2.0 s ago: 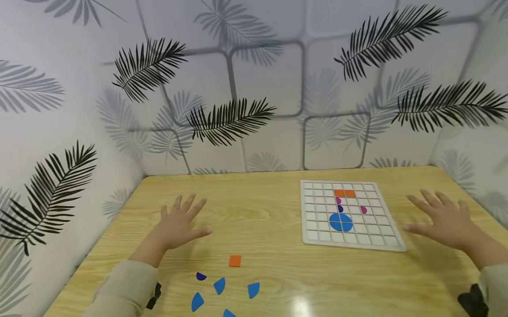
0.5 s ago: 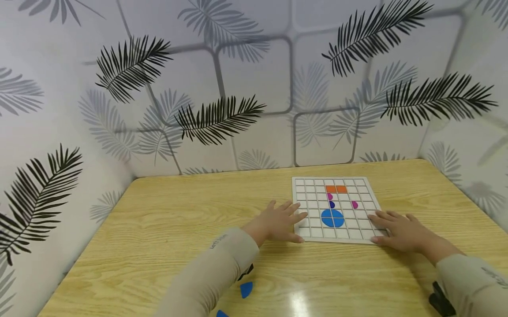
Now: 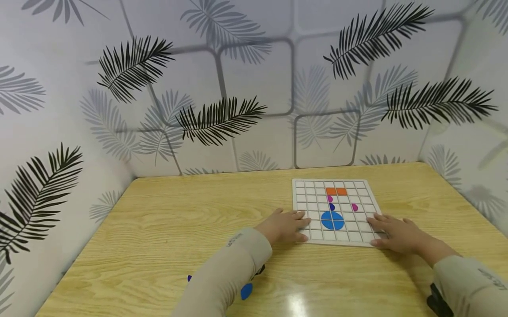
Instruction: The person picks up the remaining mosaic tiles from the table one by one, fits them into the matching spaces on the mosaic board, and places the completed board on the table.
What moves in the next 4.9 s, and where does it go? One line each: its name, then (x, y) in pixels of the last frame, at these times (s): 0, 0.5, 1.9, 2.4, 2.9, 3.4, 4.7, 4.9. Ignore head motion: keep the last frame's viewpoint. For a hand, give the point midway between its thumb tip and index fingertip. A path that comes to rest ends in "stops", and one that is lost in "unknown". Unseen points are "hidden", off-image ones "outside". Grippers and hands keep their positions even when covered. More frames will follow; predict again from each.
white grid mosaic board: (337, 210) (335, 212) (305, 221) stops
right hand: (359, 225) (357, 227) (333, 234) (335, 235) (339, 234) (341, 236) stops

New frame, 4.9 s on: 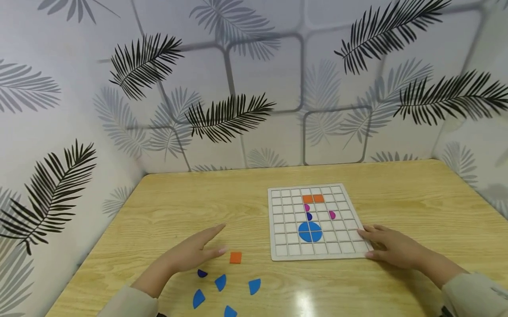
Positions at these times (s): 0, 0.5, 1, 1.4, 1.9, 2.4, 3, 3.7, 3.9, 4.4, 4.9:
blue quarter-circle tile: (198, 298) (198, 298) (198, 298) (199, 298) (200, 296) (199, 296) (199, 296) (216, 261) (227, 255) (256, 244) (275, 233)
left hand: (230, 229) (214, 250) (208, 273) (208, 282) (207, 285) (208, 285) (208, 280) (223, 249) (232, 243) (259, 237) (275, 225)

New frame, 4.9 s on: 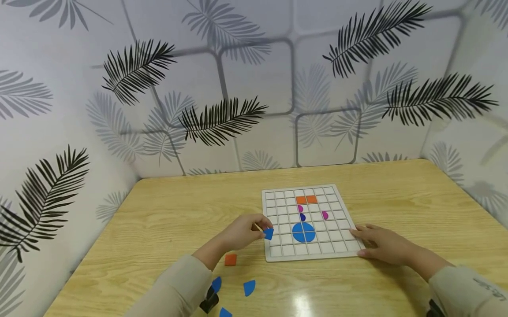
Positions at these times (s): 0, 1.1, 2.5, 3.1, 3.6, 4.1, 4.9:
blue quarter-circle tile: (268, 233) (301, 224) (329, 225) (335, 234) stops
left hand: (269, 226) (298, 217) (326, 217) (334, 224) (332, 225) (334, 227) (332, 222)

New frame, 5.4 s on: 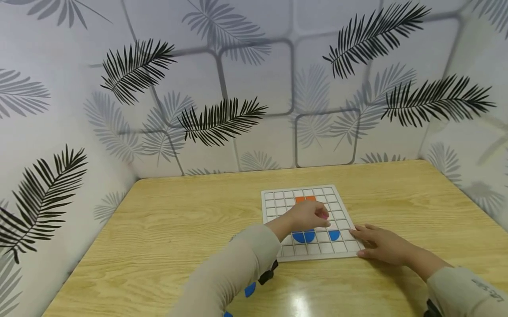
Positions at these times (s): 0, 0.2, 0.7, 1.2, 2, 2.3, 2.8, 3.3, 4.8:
blue quarter-circle tile: (250, 289) (250, 289) (250, 289) (250, 289) (250, 289) (250, 289) (250, 287) (253, 289) (267, 262)
left hand: (324, 216) (317, 216) (297, 220) (282, 236) (256, 262) (253, 270) (253, 277) (253, 279) (266, 252)

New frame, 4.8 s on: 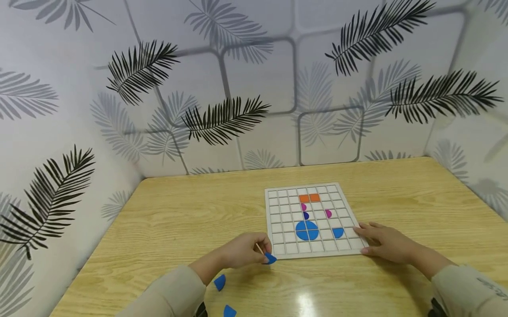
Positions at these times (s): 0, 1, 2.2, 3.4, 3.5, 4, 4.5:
blue quarter-circle tile: (270, 259) (303, 230) (328, 232) stops
left hand: (270, 249) (301, 222) (325, 225) stops

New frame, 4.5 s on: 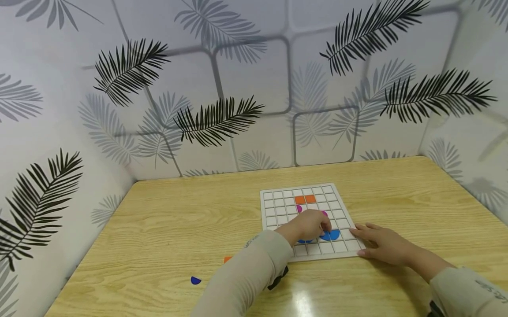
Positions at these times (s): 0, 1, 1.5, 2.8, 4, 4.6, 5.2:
left hand: (323, 227) (322, 226) (313, 227) (267, 261) (232, 302) (229, 309) (226, 307)

